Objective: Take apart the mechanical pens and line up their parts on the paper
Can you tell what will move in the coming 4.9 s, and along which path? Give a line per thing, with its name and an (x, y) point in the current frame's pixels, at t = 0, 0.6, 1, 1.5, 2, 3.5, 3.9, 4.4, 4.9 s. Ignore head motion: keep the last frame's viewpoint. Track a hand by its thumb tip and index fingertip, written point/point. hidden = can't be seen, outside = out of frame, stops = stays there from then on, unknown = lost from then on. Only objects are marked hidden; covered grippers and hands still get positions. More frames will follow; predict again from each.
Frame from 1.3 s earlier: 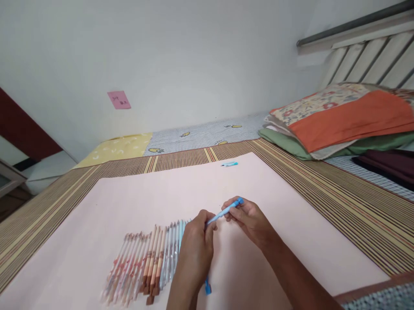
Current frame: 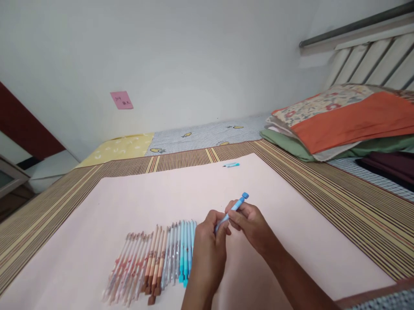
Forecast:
pale blue pen front barrel: (221, 224) (219, 224) (230, 217) (233, 216) (230, 215) (214, 216) (210, 215) (203, 231) (203, 231)
blue pen top half: (239, 203) (238, 202) (245, 196) (248, 194) (247, 196) (241, 200) (232, 238) (213, 260) (213, 260)
left hand: (227, 220)/(231, 229) (224, 217)/(219, 216) (230, 220)/(229, 226) (228, 213)/(237, 226) (226, 213)/(231, 223) (222, 214)/(217, 220) (213, 211)/(206, 217) (191, 209)/(189, 209) (193, 210)/(194, 212)
right hand: (228, 209)/(229, 217) (223, 208)/(227, 213) (233, 202)/(232, 207) (236, 200)/(235, 205) (236, 200)/(233, 205) (240, 201)/(234, 198) (230, 237)/(233, 237) (224, 208)/(223, 211) (235, 167)/(230, 166)

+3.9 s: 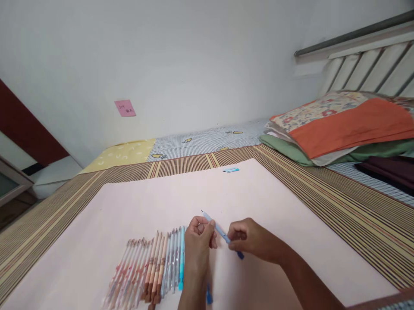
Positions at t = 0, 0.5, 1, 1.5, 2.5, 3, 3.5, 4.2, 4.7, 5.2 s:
pale blue pen front barrel: (210, 220) (203, 237) (203, 237) (203, 237) (203, 237) (203, 237) (203, 237) (203, 237) (203, 237) hidden
blue pen top half: (232, 245) (212, 269) stops
pale turquoise pen front barrel: (230, 168) (230, 168) (230, 168) (238, 175) (253, 188) (230, 210) (230, 211) (230, 211) (229, 206) (209, 212)
turquoise pen top half: (233, 171) (233, 171) (233, 171) (232, 176) (256, 185) (237, 214) (236, 221) stops
left hand: (212, 217)/(206, 223) (191, 215)/(189, 214) (193, 216)/(194, 217) (195, 216)/(196, 217) (193, 217)/(194, 216) (192, 217)/(193, 217) (191, 217)/(192, 216) (190, 217)/(191, 216) (194, 216)/(194, 216) (200, 214)/(199, 216)
right hand: (230, 244)/(232, 244) (224, 213)/(223, 217) (235, 172)/(230, 172) (240, 177)/(237, 177) (252, 193)/(258, 195) (244, 218)/(241, 216) (259, 204)/(258, 205) (252, 214)/(249, 219) (239, 211)/(237, 212) (225, 209)/(221, 204)

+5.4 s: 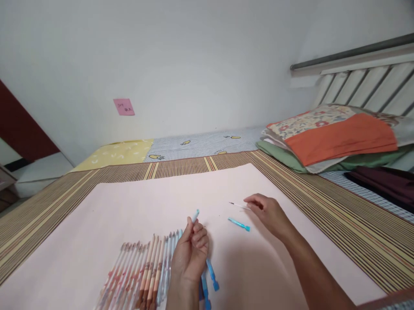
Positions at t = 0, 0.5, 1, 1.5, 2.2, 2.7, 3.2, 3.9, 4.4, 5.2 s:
pale turquoise pen front barrel: (195, 215) (202, 225) (185, 235) (179, 237) (214, 214) (216, 213) (215, 214) (203, 212) (206, 213) (215, 218)
thin white pen refill: (239, 206) (239, 206) (239, 206) (239, 206) hidden hidden hidden (242, 207) (236, 198) (238, 207)
left hand: (193, 219)/(193, 224) (199, 223)/(199, 225) (184, 225)/(181, 229) (179, 228)/(177, 231) (206, 221)/(207, 221) (207, 221)/(208, 220) (206, 220)/(206, 221) (197, 220)/(199, 221) (198, 220)/(199, 221) (207, 218)/(206, 225)
right hand: (247, 206)/(243, 205) (246, 211)/(244, 218) (250, 214)/(248, 218) (247, 211)/(244, 212) (230, 204)/(224, 203) (231, 203)/(225, 204) (230, 206)/(219, 207) (255, 212)/(253, 216) (250, 195)/(248, 196) (250, 196)/(246, 200)

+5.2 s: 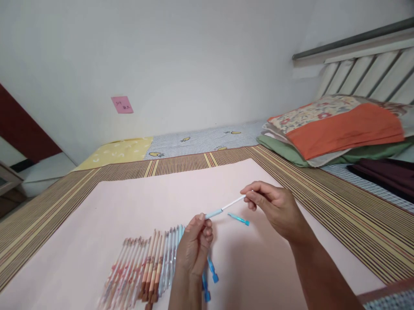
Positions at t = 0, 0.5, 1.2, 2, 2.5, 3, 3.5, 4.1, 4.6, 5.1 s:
pale turquoise pen front barrel: (213, 214) (233, 225) (216, 222) (199, 218) (194, 220) (195, 222) (186, 221) (187, 225) (199, 221) (207, 226)
turquoise pen top half: (239, 219) (239, 219) (237, 203) (237, 196) (226, 195) (218, 219) (208, 220) (212, 219) (220, 211) (233, 211)
thin white pen refill: (234, 202) (238, 211) (218, 215) (200, 209) (195, 210) (194, 212) (184, 210) (190, 214) (205, 213) (212, 221)
left hand: (205, 214)/(204, 220) (237, 238)/(240, 240) (218, 221)/(227, 220) (200, 213)/(207, 214) (200, 213)/(205, 214) (204, 217)/(209, 224) (199, 216)/(199, 218) (201, 217)/(200, 215) (201, 216)/(208, 219) (209, 224)/(218, 224)
right hand: (247, 192)/(243, 196) (237, 202)/(234, 212) (221, 205)/(215, 207) (235, 199)/(235, 203) (222, 198)/(224, 202) (206, 220)/(206, 222) (213, 217)/(211, 227) (209, 218)/(205, 222) (220, 210)/(222, 212) (223, 215)/(225, 214)

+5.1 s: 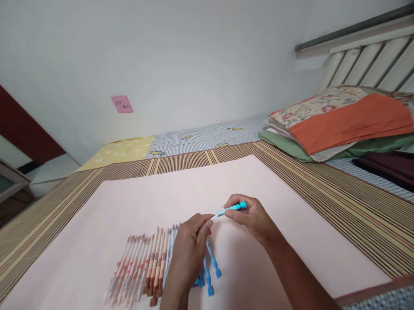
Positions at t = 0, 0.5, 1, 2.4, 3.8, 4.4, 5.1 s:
pale turquoise pen front barrel: (208, 223) (209, 225) (217, 223) (213, 222) (218, 218) (218, 215) (195, 213)
turquoise pen top half: (234, 208) (230, 208) (230, 206) (223, 200) (231, 192) (235, 194) (216, 214)
left hand: (211, 220)/(220, 221) (216, 221)/(218, 225) (218, 221)/(218, 224) (219, 217)/(212, 204) (221, 219)/(221, 229) (218, 217)/(218, 226) (202, 211)/(200, 215)
right hand: (224, 211)/(227, 210) (223, 214)/(222, 213) (221, 216)/(219, 218) (214, 213)/(216, 216) (221, 202)/(224, 211) (237, 192)/(230, 193) (222, 216)/(221, 216)

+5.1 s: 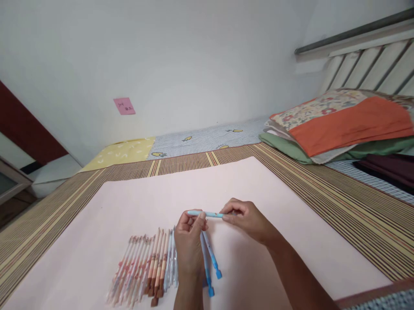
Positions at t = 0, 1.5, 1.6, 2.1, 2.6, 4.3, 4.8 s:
pale turquoise pen front barrel: (196, 214) (193, 213) (192, 212) (216, 222) (212, 243) stops
turquoise pen top half: (217, 215) (224, 219) (224, 219) (227, 233) (224, 277) stops
left hand: (204, 212)/(201, 216) (202, 210)/(198, 216) (202, 210)/(198, 216) (151, 216)/(153, 216) (154, 217)/(154, 216) unknown
right hand: (223, 217)/(222, 217) (228, 199)/(214, 216) (226, 203)/(215, 217) (230, 236)/(236, 243) (228, 213)/(227, 219) (218, 224)/(217, 229) (227, 229)/(229, 233)

